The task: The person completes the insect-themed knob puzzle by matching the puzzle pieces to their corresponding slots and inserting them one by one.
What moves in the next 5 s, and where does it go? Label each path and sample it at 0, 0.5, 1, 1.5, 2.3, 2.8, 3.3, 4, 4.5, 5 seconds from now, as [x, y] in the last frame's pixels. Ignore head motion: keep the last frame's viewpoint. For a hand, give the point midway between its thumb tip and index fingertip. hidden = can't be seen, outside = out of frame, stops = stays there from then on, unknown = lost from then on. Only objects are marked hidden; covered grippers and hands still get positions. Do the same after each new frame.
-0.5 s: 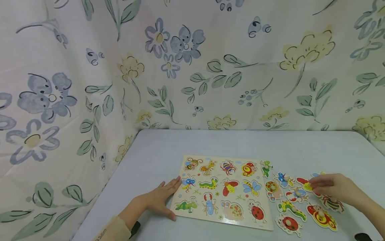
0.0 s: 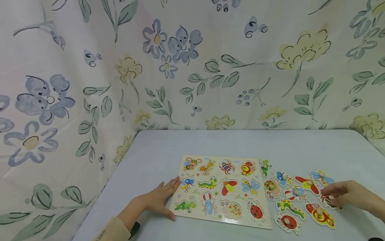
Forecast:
striped spider puzzle piece: [331, 200] [330, 199] hidden hidden [287, 183] [279, 184] [272, 181] [258, 173] [252, 170] [247, 169]

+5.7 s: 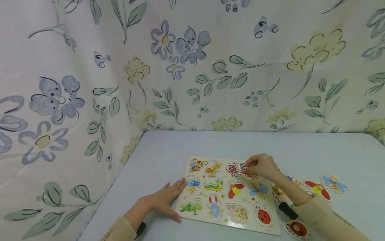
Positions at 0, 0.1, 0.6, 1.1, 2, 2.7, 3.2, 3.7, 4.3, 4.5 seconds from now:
striped spider puzzle piece: [247, 169] [246, 169] [238, 170] [235, 171] [233, 169] stops
right hand: [245, 172] [244, 172] [240, 173] [236, 173] [232, 171] [231, 171] [232, 170] [235, 168] [249, 163] [254, 162]

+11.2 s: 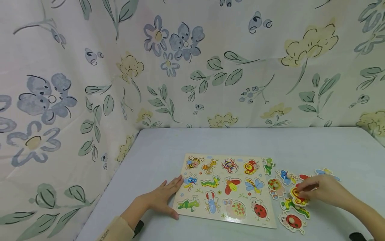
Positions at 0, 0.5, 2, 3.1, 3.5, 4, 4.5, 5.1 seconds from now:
red and yellow butterfly puzzle piece: [299, 195] [289, 191] [274, 178] [260, 169] [255, 167] [251, 168] stops
right hand: [300, 195] [290, 192] [275, 179] [263, 170] [257, 167] [252, 167] [250, 167] [249, 167]

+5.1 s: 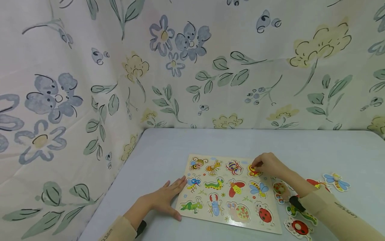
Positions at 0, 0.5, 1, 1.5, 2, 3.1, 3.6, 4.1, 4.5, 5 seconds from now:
blue ant puzzle piece: [293, 184] [293, 184] [293, 184] [293, 184] [293, 184] [293, 184] [293, 182] [293, 182] [286, 180] [276, 181]
right hand: [254, 170] [254, 171] [256, 171] [264, 171] [276, 173] [291, 182] [292, 184] [293, 184] [286, 182] [275, 183]

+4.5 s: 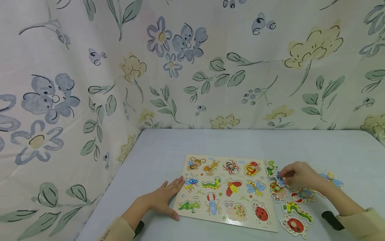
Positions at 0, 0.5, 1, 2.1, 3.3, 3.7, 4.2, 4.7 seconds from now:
blue ant puzzle piece: [282, 179] [272, 179] [257, 180] [222, 184] [199, 183] [193, 183] [190, 183] [189, 183]
right hand: [282, 181] [271, 181] [256, 184] [221, 186] [200, 186] [195, 187] [190, 188] [187, 187]

